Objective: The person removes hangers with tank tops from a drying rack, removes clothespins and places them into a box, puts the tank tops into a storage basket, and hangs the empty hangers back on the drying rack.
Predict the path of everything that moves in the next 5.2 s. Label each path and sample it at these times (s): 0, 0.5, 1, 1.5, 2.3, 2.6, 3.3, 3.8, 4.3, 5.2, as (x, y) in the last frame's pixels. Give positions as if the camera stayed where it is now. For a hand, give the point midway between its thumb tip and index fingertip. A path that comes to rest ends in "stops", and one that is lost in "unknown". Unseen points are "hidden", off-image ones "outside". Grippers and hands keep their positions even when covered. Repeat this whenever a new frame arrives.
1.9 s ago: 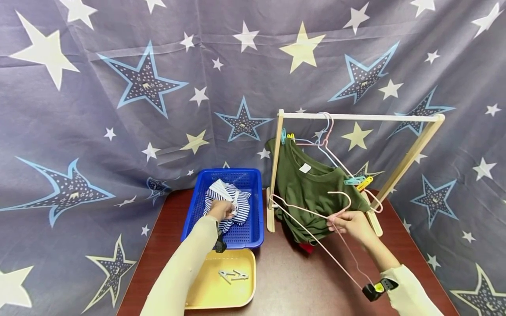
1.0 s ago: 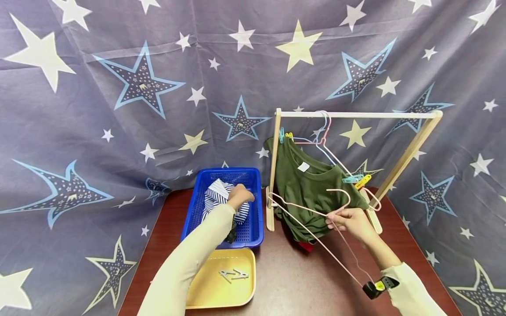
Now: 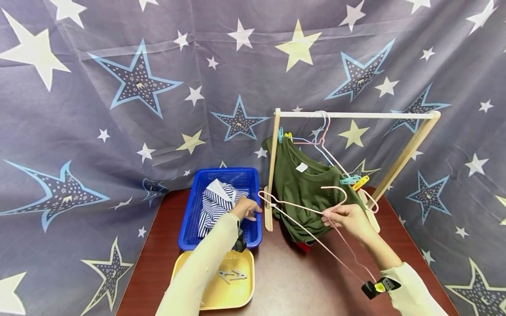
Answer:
pink wire hanger: (321, 227) (319, 202) (339, 169) (409, 125) (431, 143) (430, 147) (407, 151) (399, 153) (394, 156) (394, 157)
right hand: (318, 212) (322, 191) (352, 160) (432, 118) (441, 125) (437, 129) (413, 134) (400, 136) (395, 141) (393, 142)

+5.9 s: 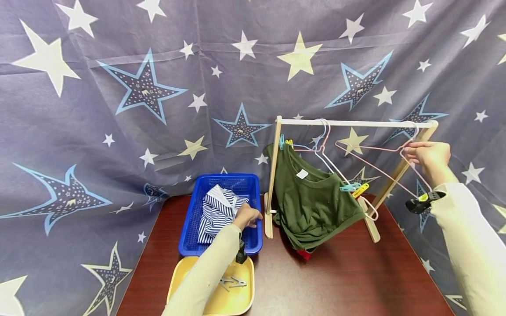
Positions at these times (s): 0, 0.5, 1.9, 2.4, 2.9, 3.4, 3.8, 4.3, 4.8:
light blue wire hanger: (315, 157) (315, 157) (315, 157) (315, 157) (315, 156) (316, 154) (326, 154) (345, 156) (359, 158)
dark green tank top: (311, 200) (311, 200) (311, 200) (311, 201) (311, 200) (311, 197) (318, 199) (329, 201) (338, 203)
teal clothespin: (281, 141) (281, 141) (281, 141) (281, 141) (281, 141) (281, 138) (285, 134) (296, 133) (305, 135)
teal clothespin: (350, 187) (350, 187) (350, 187) (350, 187) (350, 187) (346, 186) (360, 191) (382, 195) (398, 199)
right hand: (398, 147) (394, 123) (317, 151) (311, 158) (309, 158) (310, 155) (323, 156) (340, 159) (356, 163)

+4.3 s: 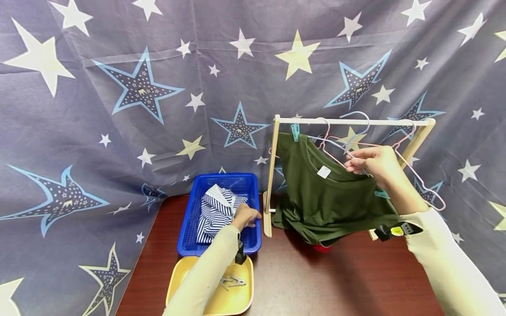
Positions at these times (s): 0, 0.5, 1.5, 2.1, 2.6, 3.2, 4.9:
light blue wire hanger: (344, 154) (357, 156) (378, 131) (366, 131) (342, 160) (331, 182) (319, 195)
dark green tank top: (328, 200) (337, 201) (341, 188) (334, 190) (322, 211) (315, 226) (310, 233)
teal clothespin: (295, 132) (303, 133) (302, 114) (287, 125) (278, 155) (274, 177) (270, 194)
teal clothespin: (381, 194) (398, 198) (418, 172) (412, 161) (387, 187) (370, 206) (358, 212)
right hand: (339, 158) (355, 161) (374, 139) (365, 134) (343, 162) (330, 184) (318, 196)

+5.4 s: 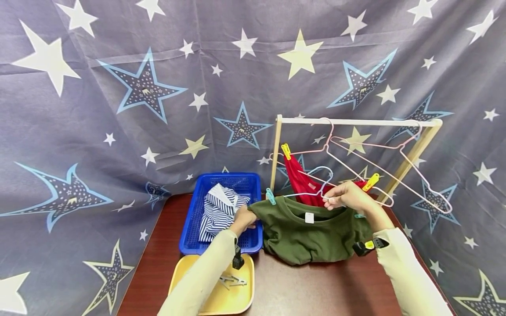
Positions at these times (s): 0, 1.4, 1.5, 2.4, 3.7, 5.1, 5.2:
light blue wire hanger: (320, 198) (319, 198) (319, 198) (310, 195) stops
teal clothespin: (270, 196) (270, 196) (269, 197) (267, 198) (262, 199) (252, 194) (251, 194)
left hand: (249, 214) (263, 190) (263, 191) (260, 189) (254, 190) (243, 185) (242, 184)
right hand: (319, 200) (318, 200) (317, 200) (309, 196) (309, 198) stops

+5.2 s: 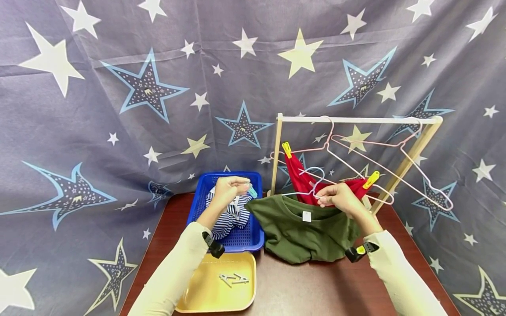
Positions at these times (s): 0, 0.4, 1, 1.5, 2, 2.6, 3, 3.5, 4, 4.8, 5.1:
light blue wire hanger: (311, 197) (312, 197) (312, 197) (311, 198) (311, 200) (310, 201) (309, 202) (309, 202) (309, 203) (307, 207) (304, 210)
teal clothespin: (252, 192) (247, 192) (242, 199) (239, 211) (240, 224) hidden hidden hidden hidden hidden hidden
teal clothespin: hidden hidden hidden hidden hidden hidden hidden hidden hidden (356, 231) (351, 248)
left hand: (243, 183) (238, 182) (237, 190) (239, 203) (238, 225) (236, 255) (235, 268) (231, 284) (225, 288) (223, 288) (231, 282)
right hand: (311, 199) (311, 199) (311, 199) (311, 200) (310, 202) (309, 203) (309, 203) (308, 204) (308, 204) (309, 209) (303, 215)

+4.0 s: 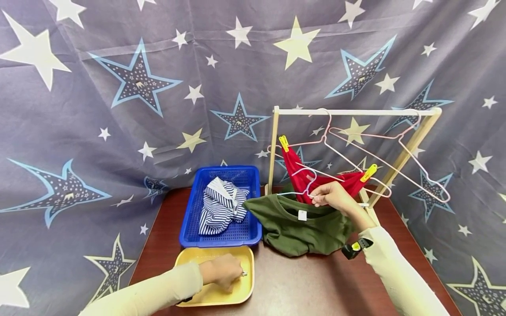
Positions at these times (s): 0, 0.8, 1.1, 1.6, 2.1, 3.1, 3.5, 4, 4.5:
light blue wire hanger: (306, 197) (304, 201) (301, 204) (295, 207) (289, 207) (284, 208) stops
dark green tank top: (300, 228) (300, 230) (300, 234) (301, 239) (306, 260) (313, 252) stops
teal clothespin: hidden (353, 224) (348, 241) (327, 253) (317, 252) hidden hidden hidden hidden
left hand: (224, 281) (221, 282) (229, 275) (274, 249) (308, 251) (301, 256) (297, 254) stops
right hand: (305, 198) (306, 203) (301, 209) (286, 206) (279, 202) (276, 204) stops

